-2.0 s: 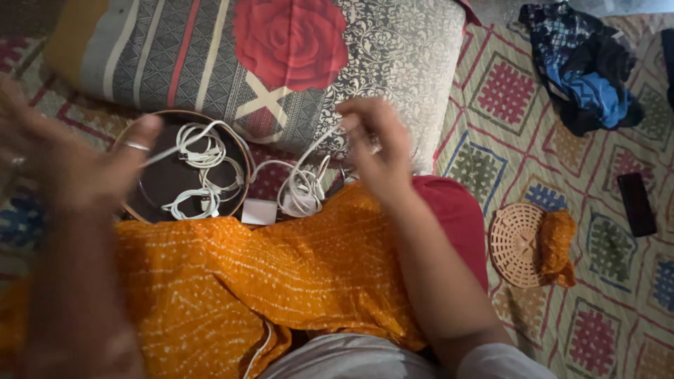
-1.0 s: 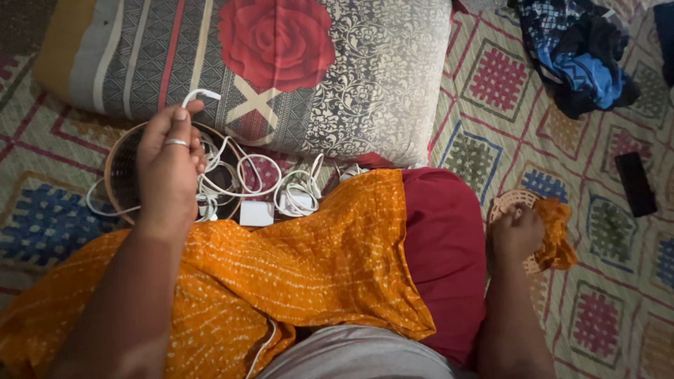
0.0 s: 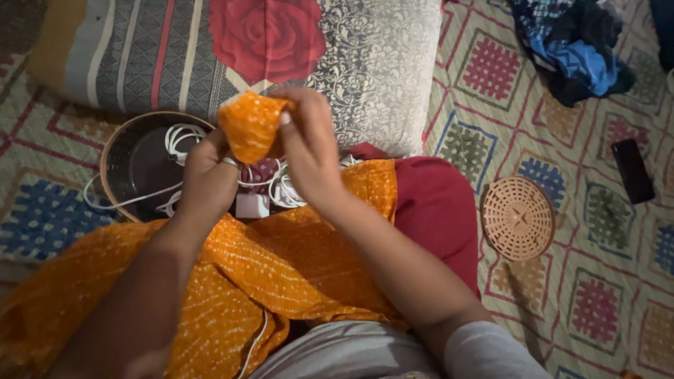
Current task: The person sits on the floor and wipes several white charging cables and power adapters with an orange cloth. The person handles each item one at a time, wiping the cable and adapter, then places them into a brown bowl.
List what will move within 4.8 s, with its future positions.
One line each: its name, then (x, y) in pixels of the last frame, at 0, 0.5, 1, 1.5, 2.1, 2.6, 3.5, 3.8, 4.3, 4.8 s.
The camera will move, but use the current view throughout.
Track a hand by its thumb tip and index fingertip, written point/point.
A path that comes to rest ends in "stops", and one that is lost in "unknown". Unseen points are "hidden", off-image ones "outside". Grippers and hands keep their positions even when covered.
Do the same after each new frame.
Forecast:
orange patterned cloth: (253, 124) (260, 146) (338, 109) (277, 182) (276, 171) (271, 159) (280, 169) (281, 161) (337, 112) (276, 168)
white USB charging cable: (226, 163) (245, 149) (266, 141) (285, 120) (161, 188) (163, 190) (163, 186) (160, 190) (232, 143) (267, 147)
left hand: (250, 141)/(256, 127) (264, 168)/(272, 151) (270, 157)/(279, 147) (290, 179)/(303, 157) (279, 186)/(295, 175) (270, 179)/(285, 164) (270, 183)/(271, 140) (253, 177)/(261, 138) (245, 136)/(247, 141) (267, 148)/(266, 143)
right hand: (286, 116)/(284, 94) (286, 138)/(276, 129) (349, 99)/(336, 92) (306, 116)/(294, 131) (297, 124)/(278, 121) (303, 117)/(289, 116) (293, 137)/(279, 149) (288, 127)/(281, 132) (344, 103)/(349, 88) (283, 144)/(274, 136)

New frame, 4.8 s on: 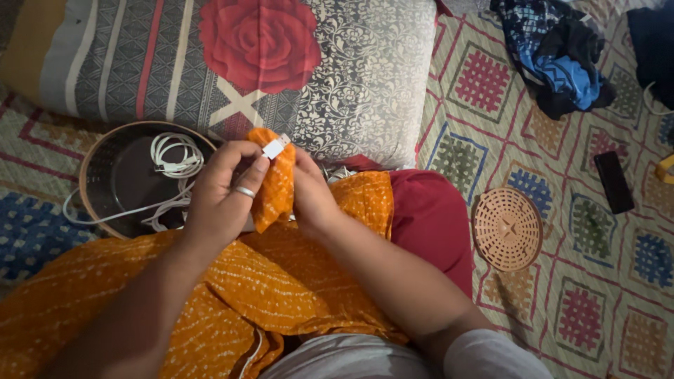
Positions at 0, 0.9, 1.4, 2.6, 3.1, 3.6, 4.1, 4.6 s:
orange patterned cloth: (273, 181) (276, 178) (264, 159) (275, 159) (262, 169) (267, 193) (261, 209) (344, 147)
white USB charging cable: (263, 158) (252, 169) (249, 148) (151, 207) (145, 209) (232, 163) (159, 168) (208, 157)
left hand: (264, 160)/(263, 155) (268, 173)/(267, 164) (246, 151)/(249, 143) (266, 181)/(263, 167) (242, 146)/(246, 164) (223, 139)/(228, 147) outside/(41, 163) (146, 138)/(165, 140)
right hand: (279, 155)/(269, 145) (282, 146)/(264, 155) (280, 153)/(266, 141) (284, 161)/(276, 140) (276, 176)/(263, 154) (272, 152)/(249, 185) (251, 173)/(250, 204) (343, 133)/(363, 109)

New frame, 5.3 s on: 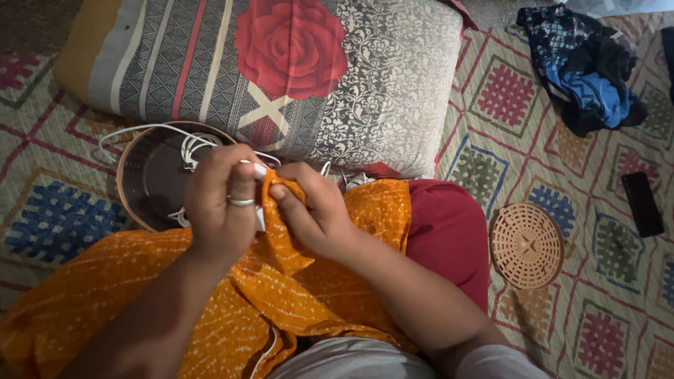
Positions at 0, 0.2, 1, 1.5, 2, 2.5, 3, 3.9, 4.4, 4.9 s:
orange patterned cloth: (282, 223) (283, 220) (366, 190) (376, 155) (338, 192) (410, 143) (413, 125) (386, 124) (399, 146) (357, 203)
white USB charging cable: (237, 156) (232, 161) (209, 161) (295, 133) (260, 202) (222, 167) (230, 101) (251, 145) (166, 110) (316, 208)
left hand: (251, 163)/(255, 160) (183, 147)/(209, 153) outside (218, 120)/(179, 86) (229, 204)/(198, 211) (207, 170)/(183, 167) (164, 135)/(133, 119) (176, 156)/(171, 196) (118, 133)/(144, 166) (302, 217)/(288, 224)
right hand: (278, 188)/(276, 181) (277, 192)/(272, 192) (358, 186)/(365, 170) (376, 150)/(382, 145) (334, 206)/(345, 176) (415, 134)/(425, 127) (413, 120)/(423, 107) (390, 132)/(394, 110) (434, 120)/(431, 106) (349, 144)/(317, 140)

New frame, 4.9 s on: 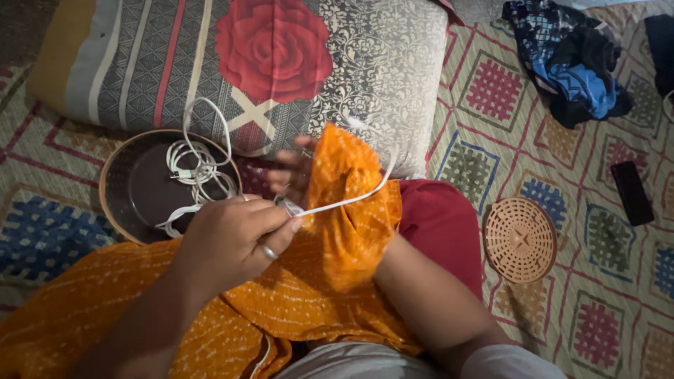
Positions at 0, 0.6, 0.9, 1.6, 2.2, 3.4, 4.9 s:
orange patterned cloth: (348, 205) (432, 168) (461, 158) (428, 167) (407, 167) stops
white USB charging cable: (305, 213) (271, 160) (270, 154) (244, 169) (200, 144) (220, 156) (271, 152)
left hand: (291, 223)/(277, 229) (240, 166)/(220, 185) (217, 160)/(204, 171) (204, 173)/(192, 197) (105, 130)/(120, 167) (160, 110)/(176, 101) (260, 166)/(261, 173)
right hand: (337, 146)/(305, 143) (464, 126)/(437, 120) (499, 119)/(485, 114) (363, 161)/(353, 133) (301, 171)/(305, 166) (284, 208)/(261, 199) (302, 173)/(319, 171)

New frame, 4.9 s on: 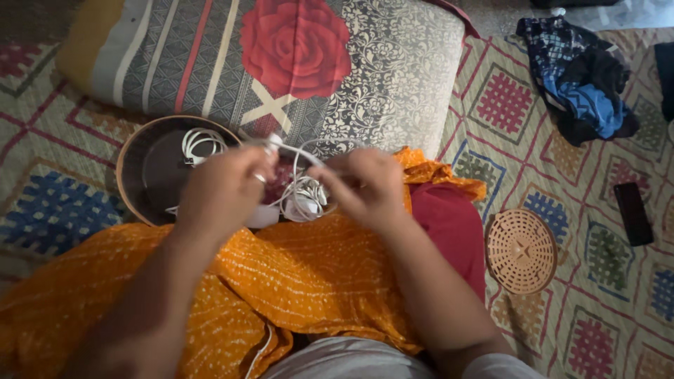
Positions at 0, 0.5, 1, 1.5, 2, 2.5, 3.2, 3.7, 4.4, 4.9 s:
white USB charging cable: (282, 151) (226, 165) (213, 143) (236, 155) (266, 164) (218, 160) (283, 176) (269, 165) (260, 153) (232, 151)
left hand: (270, 164)/(270, 171) (209, 141)/(236, 133) (170, 133)/(179, 132) (197, 139)/(226, 157) (283, 179)/(272, 183) (175, 176)/(235, 112) (303, 227)/(276, 211) (293, 233)/(281, 187) (316, 237)/(269, 178) (298, 252)/(240, 133)
right hand: (313, 174)/(330, 173) (276, 214)/(259, 194) (274, 192)/(277, 187) (284, 196)/(292, 192) (305, 185)/(311, 177) (255, 235)/(256, 217) (297, 178)/(320, 170) (307, 181)/(304, 176) (308, 183)/(308, 157) (275, 252)/(289, 180)

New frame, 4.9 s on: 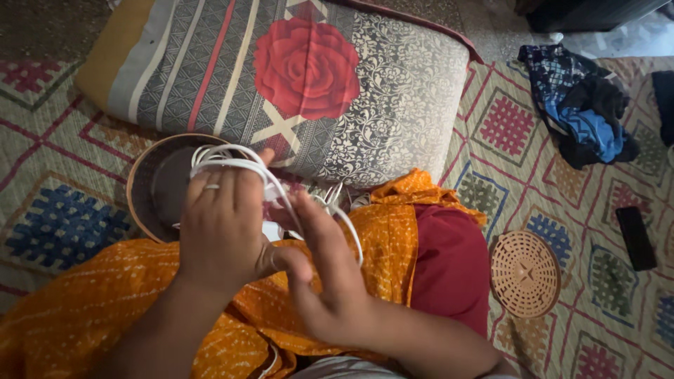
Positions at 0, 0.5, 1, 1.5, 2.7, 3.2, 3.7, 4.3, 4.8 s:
white USB charging cable: (253, 168) (203, 187) (257, 180) (266, 178) (300, 215) (290, 224) (286, 231) (282, 210) (298, 224)
left hand: (313, 268)/(259, 151) (94, 193)/(215, 127) (220, 185)/(244, 212) (320, 233)/(274, 199) (320, 258)/(306, 230) (321, 248)/(289, 242) (301, 216)/(287, 217) (282, 184)/(283, 193) (295, 196)/(297, 206)
right hand: (289, 267)/(306, 197) (254, 283)/(241, 266) (319, 198)/(347, 193) (304, 229)/(301, 204) (319, 215)/(304, 186) (312, 229)/(303, 193) (305, 242)/(307, 218) (336, 194)/(317, 164) (337, 180)/(327, 191)

